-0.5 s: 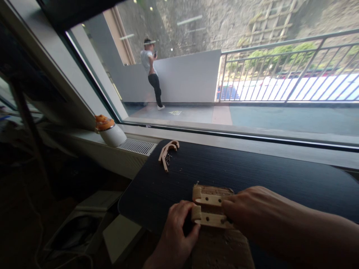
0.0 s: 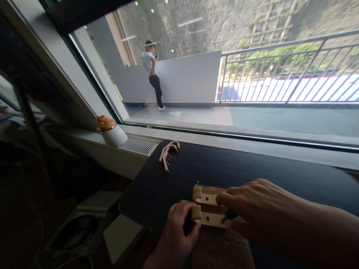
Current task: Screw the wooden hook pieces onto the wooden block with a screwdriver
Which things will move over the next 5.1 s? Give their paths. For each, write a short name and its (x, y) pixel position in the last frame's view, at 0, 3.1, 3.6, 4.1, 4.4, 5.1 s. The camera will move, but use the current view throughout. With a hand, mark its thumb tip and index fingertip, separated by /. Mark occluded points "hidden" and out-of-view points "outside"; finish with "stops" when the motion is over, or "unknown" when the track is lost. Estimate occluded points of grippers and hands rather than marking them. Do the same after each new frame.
black-handled screwdriver: (229, 215) hidden (238, 193) (238, 193) (238, 193) (220, 145)
wooden double-hook assembly: (212, 210) (214, 209) (223, 207) (228, 204) (233, 192) (228, 187)
left hand: (194, 223)/(197, 207) (199, 240)/(191, 203) (206, 233)/(198, 201) (212, 229)/(203, 197) (220, 213)/(211, 185) (217, 199)/(209, 180)

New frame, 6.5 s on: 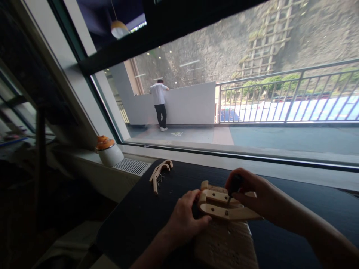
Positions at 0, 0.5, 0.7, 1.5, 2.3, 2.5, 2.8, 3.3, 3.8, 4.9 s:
black-handled screwdriver: (233, 188) (232, 190) (232, 191) (229, 192) stops
left hand: (207, 217)/(204, 192) (215, 180)/(216, 170) (203, 171)/(208, 167) (212, 189)/(215, 186) (213, 190)/(216, 188) stops
right hand: (233, 191)/(229, 185) (231, 194)/(228, 188) (230, 192)/(228, 188) (229, 195)/(218, 178) (228, 189)/(219, 179) (227, 188)/(219, 178) (228, 187)/(218, 176) (227, 185)/(221, 177) (229, 186)/(220, 175) (228, 186)/(222, 180)

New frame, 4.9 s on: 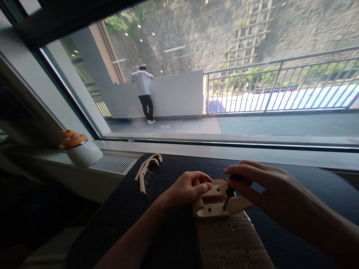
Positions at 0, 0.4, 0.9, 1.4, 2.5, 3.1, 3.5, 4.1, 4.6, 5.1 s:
black-handled screwdriver: (231, 189) (229, 191) (225, 188) (226, 188) (229, 189) (223, 190) (228, 188) (229, 188) (229, 187) (224, 189)
left hand: (211, 187)/(213, 183) (211, 187)/(213, 183) (211, 187)/(213, 183) (212, 187)/(213, 184) (212, 186)/(213, 183) (210, 186)/(212, 183) (211, 187)/(213, 183) (227, 222)/(219, 205) (226, 216)/(217, 208) (226, 217)/(219, 207)
right hand: (232, 182)/(223, 175) (230, 184)/(216, 171) (226, 185)/(216, 171) (226, 186)/(222, 173) (228, 184)/(224, 174) (225, 185)/(211, 171) (225, 179)/(221, 171) (232, 185)/(218, 169) (231, 185)/(218, 169) (228, 184)/(215, 170)

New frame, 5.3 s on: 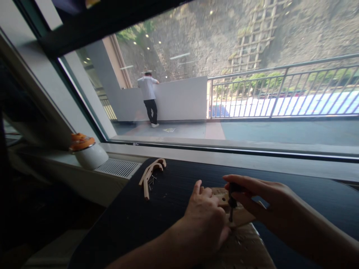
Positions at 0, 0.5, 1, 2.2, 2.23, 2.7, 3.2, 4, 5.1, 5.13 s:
right hand: (236, 193)/(223, 179) (237, 193)/(222, 181) (237, 191)/(233, 181) (240, 196)/(224, 183) (241, 197)/(223, 183) (239, 191)/(230, 182) (239, 197)/(222, 185) (231, 196)/(218, 184) (234, 197)/(220, 177) (234, 197)/(220, 177)

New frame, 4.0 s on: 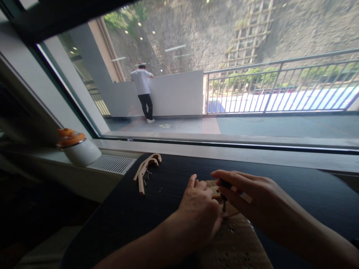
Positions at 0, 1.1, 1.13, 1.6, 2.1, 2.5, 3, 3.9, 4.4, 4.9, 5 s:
black-handled screwdriver: (224, 193) (227, 192) (227, 192) (231, 189) (231, 189) (229, 193) (226, 191) stops
right hand: (224, 187)/(211, 176) (227, 188)/(214, 169) (227, 188)/(214, 169) (231, 183)/(225, 174) (230, 184)/(227, 176) (228, 190)/(226, 188) (228, 189)/(214, 171) (224, 187)/(217, 177) (228, 184)/(215, 172) (227, 182)/(219, 171) (228, 183)/(219, 171)

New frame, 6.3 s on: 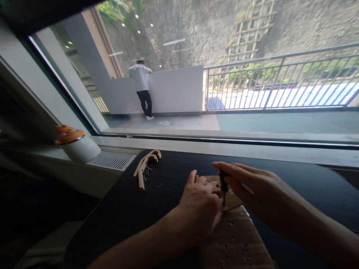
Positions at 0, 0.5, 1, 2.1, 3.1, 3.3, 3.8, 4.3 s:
left hand: (225, 212)/(216, 205) (224, 212)/(217, 204) (223, 208)/(223, 196) (224, 208)/(222, 199) (224, 209)/(218, 203) stops
right hand: (229, 179)/(212, 165) (231, 180)/(221, 169) (223, 186)/(210, 175) (226, 185)/(210, 172) (227, 186)/(210, 171) (227, 185)/(212, 170) (227, 183)/(212, 169) (229, 180)/(217, 170)

